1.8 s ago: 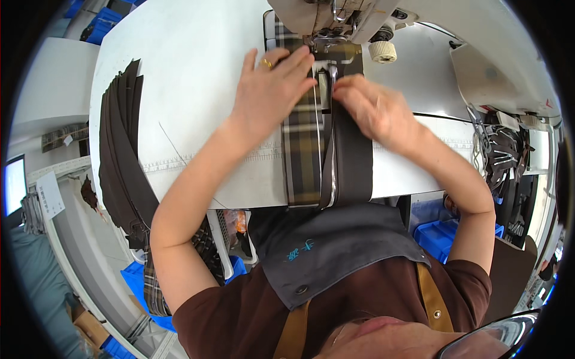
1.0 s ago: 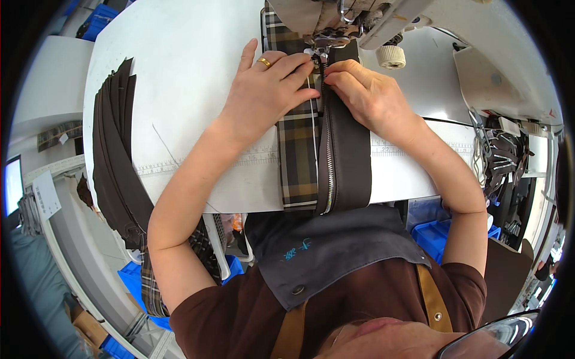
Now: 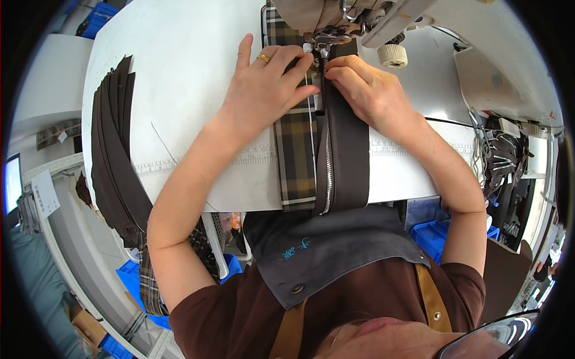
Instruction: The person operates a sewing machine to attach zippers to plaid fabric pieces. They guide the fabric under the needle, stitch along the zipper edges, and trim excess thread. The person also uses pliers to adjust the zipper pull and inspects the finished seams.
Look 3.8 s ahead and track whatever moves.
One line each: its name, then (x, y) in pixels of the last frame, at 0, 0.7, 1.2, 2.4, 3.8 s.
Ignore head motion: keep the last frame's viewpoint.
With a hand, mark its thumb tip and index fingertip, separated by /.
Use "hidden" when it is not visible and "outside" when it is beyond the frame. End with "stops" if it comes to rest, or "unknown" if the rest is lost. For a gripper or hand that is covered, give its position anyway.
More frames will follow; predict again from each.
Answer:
plaid fabric panel with zipper: (320, 124) (325, 131) (325, 132) (326, 131) (330, 116)
left hand: (308, 91)/(307, 59) (315, 97)/(309, 67) (315, 93)/(311, 68) (306, 80)/(313, 68) (151, 125)/(118, 107)
right hand: (340, 81)/(335, 73) (344, 87)/(342, 78) (341, 86)/(338, 75) (328, 102)/(324, 77) (343, 93)/(332, 71)

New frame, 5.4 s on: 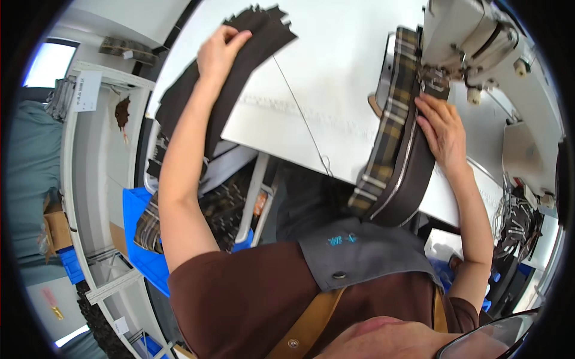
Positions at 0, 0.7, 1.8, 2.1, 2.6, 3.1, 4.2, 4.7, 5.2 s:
plaid fabric panel with zipper: (406, 135) (400, 147) (403, 140) (409, 145) stops
dark brown fabric strip: (220, 85) (319, 167) (305, 136) (382, 143) (379, 138) (377, 135) (381, 139) stops
left hand: (244, 33)/(236, 35) (344, 148)/(343, 134) (306, 108)/(328, 83) (392, 109)/(413, 98) (391, 101)/(408, 93) (388, 95)/(406, 91) (392, 104)/(413, 93) (395, 115)/(414, 95) (391, 116)/(413, 95)
right hand: (423, 116)/(420, 98) (417, 114)/(416, 98) (415, 120)/(417, 103) (413, 122)/(418, 104) (412, 126)/(417, 108) (412, 126)/(417, 107) (414, 125)/(419, 108) (421, 122)/(432, 90) (547, 219)/(555, 216)

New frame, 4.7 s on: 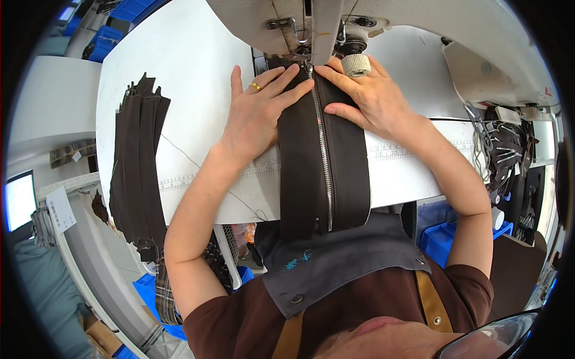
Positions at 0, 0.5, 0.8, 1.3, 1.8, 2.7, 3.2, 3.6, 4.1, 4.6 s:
left hand: (301, 115)/(310, 82) (297, 119)/(308, 84) (297, 118)/(307, 84) (298, 116)/(305, 84) (301, 116)/(309, 84) (299, 113)/(311, 82) (301, 113)/(310, 82) (300, 112)/(310, 82) (282, 103)/(300, 84) (283, 108)/(300, 97)
right hand: (332, 107)/(325, 65) (536, 120)/(543, 112) (520, 120)/(524, 114) (534, 119)/(541, 109) (316, 62)/(321, 59) (322, 71)/(326, 73) (331, 70)/(326, 61) (329, 53)/(325, 63) (313, 70)/(311, 59) (314, 70)/(313, 59)

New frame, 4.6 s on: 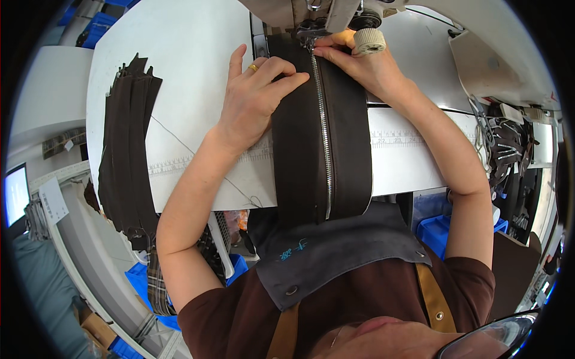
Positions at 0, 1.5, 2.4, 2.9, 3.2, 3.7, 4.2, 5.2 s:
plaid fabric panel with zipper: (331, 122) (329, 119) (330, 132) (328, 132) (329, 131) (329, 124) (327, 124) (323, 96)
dark brown fabric strip: (296, 131) (291, 132) (286, 140) (290, 142) (298, 140) (301, 134) (301, 130) (299, 96)
left hand: (283, 88)/(303, 76) (282, 76)/(304, 62) (292, 183)/(305, 174) (290, 185)/(310, 173) (298, 181)/(313, 165) (289, 146)/(309, 127) (300, 97)/(304, 71) (306, 103)/(306, 69)
right hand: (318, 50)/(317, 40) (347, 64)/(314, 45) (350, 186)/(334, 161) (344, 191)/(327, 173) (342, 198)/(328, 180) (342, 199)/(323, 178) (343, 199)/(322, 176) (345, 161)/(323, 141)

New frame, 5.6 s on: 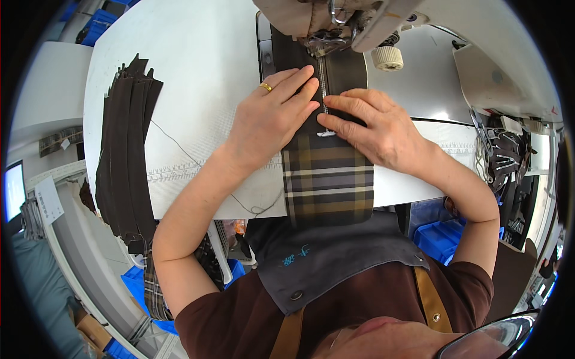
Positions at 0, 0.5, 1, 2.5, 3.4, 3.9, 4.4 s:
plaid fabric panel with zipper: (327, 103) (325, 95) (324, 91) (323, 97) (319, 91) stops
dark brown fabric strip: (296, 74) (292, 57) (290, 45) (290, 48) (287, 38) stops
left hand: (310, 104)/(315, 78) (298, 94)/(308, 79) (298, 84)/(309, 71) (302, 67)/(300, 63) (305, 63)/(304, 58) stops
right hand: (348, 131)/(327, 116) (345, 94)/(321, 79) (347, 83)/(325, 66) (329, 78)/(329, 70) (332, 132)/(330, 117) (335, 133)/(331, 123) (331, 138)/(328, 126)

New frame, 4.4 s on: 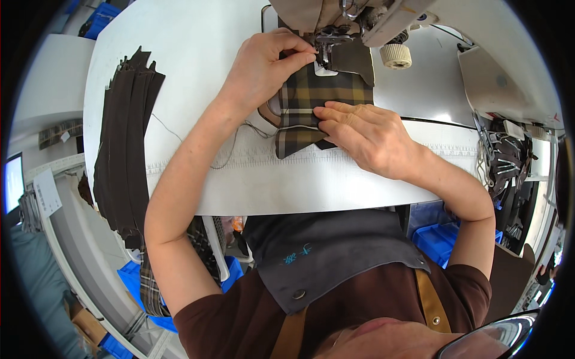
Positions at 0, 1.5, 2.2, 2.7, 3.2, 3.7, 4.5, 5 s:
plaid fabric panel with zipper: (323, 84) (324, 82) (319, 80) (316, 68) (268, 151) (261, 153) (253, 146) (250, 120)
dark brown fabric strip: (292, 32) hidden hidden (229, 30) (218, 134) (219, 146) (219, 144) (229, 134)
metal thread snips: (478, 124) (478, 124) (478, 124) (478, 124) (482, 122) (307, 168) (321, 114) (444, 77)
left hand: (309, 56)/(309, 54) (291, 59)/(309, 55) (292, 64)/(306, 58) (286, 68)/(293, 61) (265, 204)/(270, 199) (272, 199)/(278, 190) (271, 201)/(282, 196) (288, 182)/(278, 149)
right hand: (334, 136)/(332, 124) (350, 72)/(329, 57) (351, 74)/(325, 54) (370, 146)/(363, 129) (484, 130)/(482, 117) (326, 164)/(324, 153) (332, 117)/(333, 104) (335, 188)/(343, 175)

